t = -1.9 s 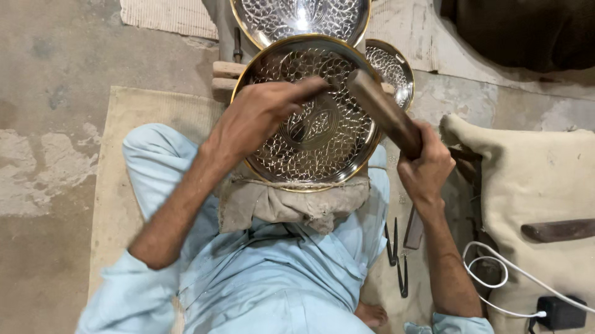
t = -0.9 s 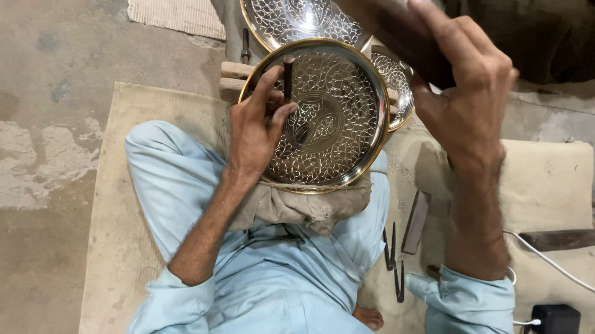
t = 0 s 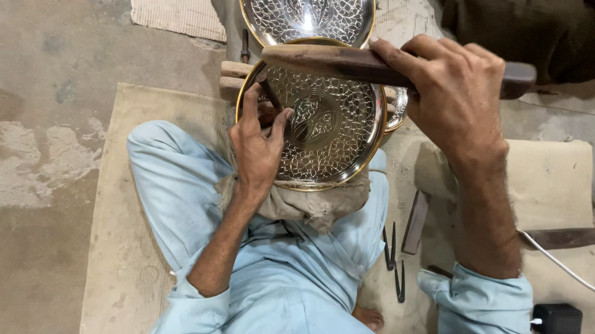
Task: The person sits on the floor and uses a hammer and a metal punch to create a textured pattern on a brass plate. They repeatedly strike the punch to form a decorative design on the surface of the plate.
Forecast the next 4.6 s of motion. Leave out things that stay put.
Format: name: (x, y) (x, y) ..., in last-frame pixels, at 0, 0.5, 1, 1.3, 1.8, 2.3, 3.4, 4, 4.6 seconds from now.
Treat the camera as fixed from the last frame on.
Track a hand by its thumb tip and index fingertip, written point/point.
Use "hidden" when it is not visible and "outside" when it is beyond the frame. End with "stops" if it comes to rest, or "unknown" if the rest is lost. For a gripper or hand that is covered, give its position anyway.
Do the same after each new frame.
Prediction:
wooden mallet stick: (395, 69) (372, 40) (387, 48) (397, 46) (397, 52) (390, 61) (403, 78) (358, 48) (370, 69)
dark metal punch: (271, 96) (278, 97) (293, 89) (296, 90) (297, 92) (294, 93) (272, 101) (268, 105) (264, 107)
left hand: (287, 109)/(266, 80) (291, 110)/(269, 80) (292, 109)/(288, 78) (295, 111)/(291, 78) (297, 115)/(290, 80) (293, 115)/(288, 81) (283, 116)/(266, 88) (283, 115)/(268, 94) (280, 115)/(261, 100)
right hand: (402, 71)/(380, 48) (396, 53)/(380, 17) (417, 58)/(403, 24) (417, 77)/(407, 35) (411, 86)/(408, 42) (416, 85)/(402, 41) (424, 81)/(390, 54) (398, 57)/(376, 28) (376, 59)/(346, 34)

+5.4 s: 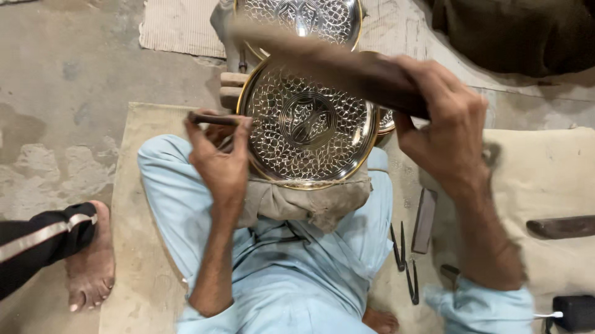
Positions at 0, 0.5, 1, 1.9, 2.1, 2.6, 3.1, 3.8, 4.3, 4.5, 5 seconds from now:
wooden mallet stick: (358, 74) (448, 107) (404, 109) (419, 154) (455, 101) (440, 64) (444, 86) (446, 92) (441, 98) (442, 78) (460, 95)
dark metal punch: (216, 120) (244, 105) (251, 107) (337, 97) (337, 97) (333, 100) (335, 98) (338, 99) (343, 101) (344, 101) (352, 104)
patterned brass-rimmed plate: (308, 117) (335, 116) (336, 125) (302, 134) stops
left hand: (244, 120)/(215, 109) (266, 125)/(229, 85) (270, 130)/(235, 87) (340, 116)/(340, 83) (341, 119)/(339, 86) (338, 118)/(335, 84) (337, 116)/(338, 85) (334, 114)/(339, 83) (336, 118)/(343, 86) (339, 119)/(346, 88) (339, 119)/(354, 93)
right hand: (396, 97)/(394, 59) (425, 151)/(442, 142) (390, 150)/(405, 135) (387, 185)/(390, 183) (426, 157)/(443, 135) (459, 97)/(485, 57) (445, 83)/(450, 60) (453, 89)/(452, 66) (454, 103)/(452, 74) (452, 116)/(453, 78) (458, 129)/(461, 90)

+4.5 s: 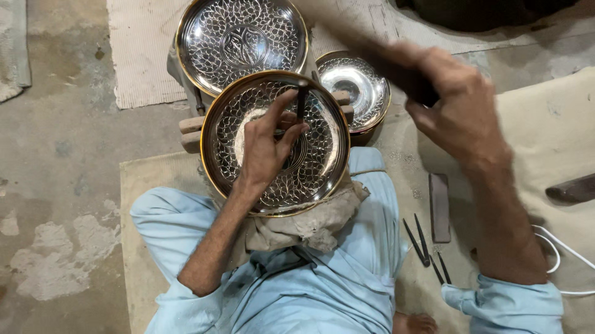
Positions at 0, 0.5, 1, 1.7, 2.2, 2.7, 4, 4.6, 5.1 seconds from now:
wooden mallet stick: (381, 58) (405, 68) (407, 98) (417, 121) (397, 163) (404, 134) (404, 104) (431, 67) (395, 92)
dark metal punch: (301, 105) (310, 106) (309, 113) (333, 123) (344, 151) (339, 127) (334, 120) (316, 109) (315, 112)
left hand: (303, 123)/(297, 93) (304, 123)/(307, 95) (306, 129)/(306, 96) (316, 143)/(338, 113) (319, 146)/(350, 142) (319, 143)/(346, 118) (318, 135)/(339, 105) (306, 127)/(313, 97) (308, 127)/(315, 100)
right hand: (407, 91)/(389, 55) (418, 102)/(401, 64) (434, 102)/(417, 65) (412, 153)/(418, 124) (391, 173)/(401, 164) (385, 176)/(408, 156) (411, 149)/(429, 122) (417, 117)/(430, 74) (426, 130)/(425, 87)

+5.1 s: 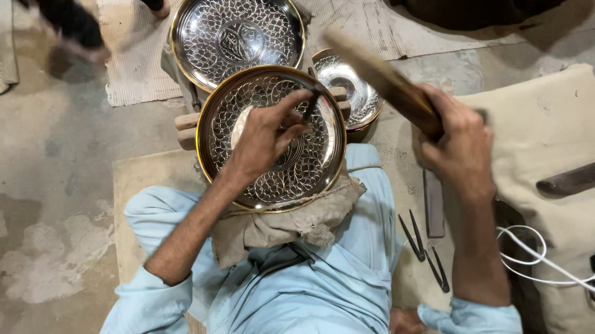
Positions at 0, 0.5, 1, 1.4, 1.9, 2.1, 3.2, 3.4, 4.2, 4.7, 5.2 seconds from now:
wooden mallet stick: (390, 88) (403, 120) (385, 109) (404, 72) (392, 85) (393, 64) (377, 90) (397, 96) (376, 122) (390, 115) (427, 117)
dark metal punch: (311, 107) (330, 122) (319, 112) (303, 104) (304, 106) (310, 108) (306, 110) (310, 113) (321, 118) (323, 116) (331, 124)
left hand: (303, 122)/(311, 95) (308, 138)/(332, 115) (307, 128)/(321, 101) (299, 122)/(302, 96) (299, 129)/(301, 98) (299, 129)/(304, 99) (299, 132)/(302, 101) (300, 132)/(308, 103) (304, 134)/(322, 110) (309, 137)/(323, 109) (308, 138)/(330, 117)
right hand: (421, 126)/(421, 83) (395, 158)/(416, 138) (415, 139)/(420, 109) (414, 118)/(411, 83) (406, 122)/(396, 85) (400, 122)/(399, 85) (403, 133)/(415, 96) (409, 130)/(409, 101) (408, 166)/(408, 135) (392, 167)/(409, 139) (394, 153)/(419, 129)

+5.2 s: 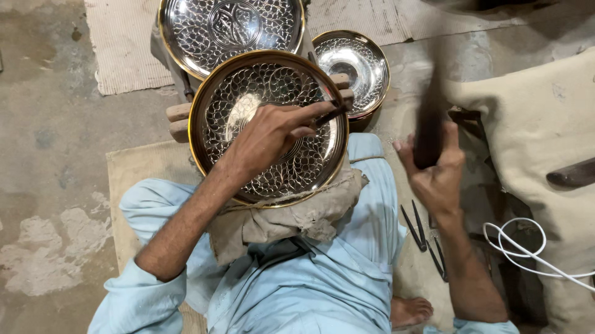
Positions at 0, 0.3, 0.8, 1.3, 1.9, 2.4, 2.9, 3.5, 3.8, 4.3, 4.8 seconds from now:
wooden mallet stick: (431, 107) (438, 125) (407, 170) (397, 182) (393, 106) (385, 102) (380, 102) (431, 109) (401, 100) (450, 97) (441, 139)
dark metal punch: (331, 115) (338, 124) (343, 136) (339, 147) (310, 102) (312, 107) (316, 108) (322, 113) (321, 115) (325, 119) (335, 130)
left hand: (307, 130)/(330, 107) (308, 128)/(340, 113) (315, 138)/(340, 128) (307, 134)/(346, 136) (301, 122)/(307, 93) (305, 123)/(312, 97) (305, 126)/(315, 98) (306, 132)/(323, 104) (307, 134)/(322, 106) (308, 137)/(325, 109) (308, 142)/(331, 121)
right hand: (397, 144)/(423, 119) (391, 157)/(413, 145) (380, 171)/(398, 165) (379, 178)/(393, 169) (390, 153)/(414, 122) (428, 129)/(428, 85) (423, 127)/(421, 90) (413, 138)/(428, 107) (410, 148)/(427, 111) (412, 149)/(421, 124) (394, 169)/(409, 153)

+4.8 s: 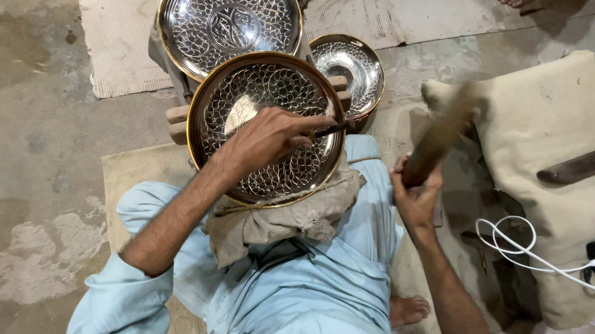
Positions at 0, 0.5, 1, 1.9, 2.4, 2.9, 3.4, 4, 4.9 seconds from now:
wooden mallet stick: (437, 139) (427, 186) (394, 197) (377, 171) (371, 167) (379, 142) (373, 119) (416, 139) (384, 144)
dark metal punch: (333, 130) (337, 154) (338, 167) (339, 151) (338, 159) (335, 131) (321, 117) (319, 123) (331, 134)
left hand: (307, 142)/(329, 121) (312, 142)/(343, 142) (311, 147)/(345, 151) (311, 141)/(346, 142) (310, 141)/(346, 147) (302, 131)/(336, 122) (304, 133)/(320, 106) (306, 141)/(323, 114) (298, 138)/(334, 123)
right hand: (391, 169)/(406, 154) (380, 184)/(392, 180) (378, 182)/(387, 179) (372, 191)/(383, 185) (368, 188)/(377, 182) (379, 180)/(394, 169) (404, 166)/(413, 132) (376, 180)/(392, 160) (391, 177)/(407, 155)

